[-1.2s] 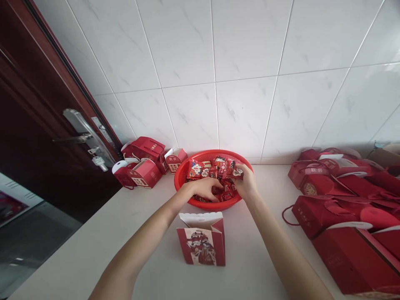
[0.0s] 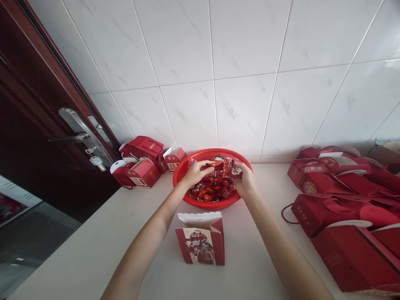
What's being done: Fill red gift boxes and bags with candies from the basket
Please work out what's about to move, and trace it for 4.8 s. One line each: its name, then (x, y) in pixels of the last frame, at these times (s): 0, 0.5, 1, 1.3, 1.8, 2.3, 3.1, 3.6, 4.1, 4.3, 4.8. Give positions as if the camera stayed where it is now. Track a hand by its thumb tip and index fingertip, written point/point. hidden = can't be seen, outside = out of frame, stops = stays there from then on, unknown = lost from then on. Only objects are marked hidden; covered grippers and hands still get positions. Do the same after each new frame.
red and gold wrapped candy: hidden hidden hidden hidden hidden hidden (210, 181) (210, 169) stops
left hand: (215, 168)/(217, 165) (214, 168)/(216, 164) (215, 169)/(215, 157) (211, 176)/(216, 172) (207, 184)/(214, 181) (209, 193)/(213, 181) (212, 189)/(211, 185) (214, 172)/(213, 166) (212, 170)/(209, 163) (213, 170)/(209, 165) (215, 170)/(212, 165)
right hand: (233, 163)/(234, 162) (230, 164)/(232, 163) (226, 165)/(227, 163) (233, 162)/(235, 163) (233, 162)/(235, 163) (232, 163)/(234, 163) (232, 162)/(233, 163) (229, 163)/(230, 162) (225, 164)/(227, 164) (223, 163)/(224, 163) (216, 169)/(222, 164)

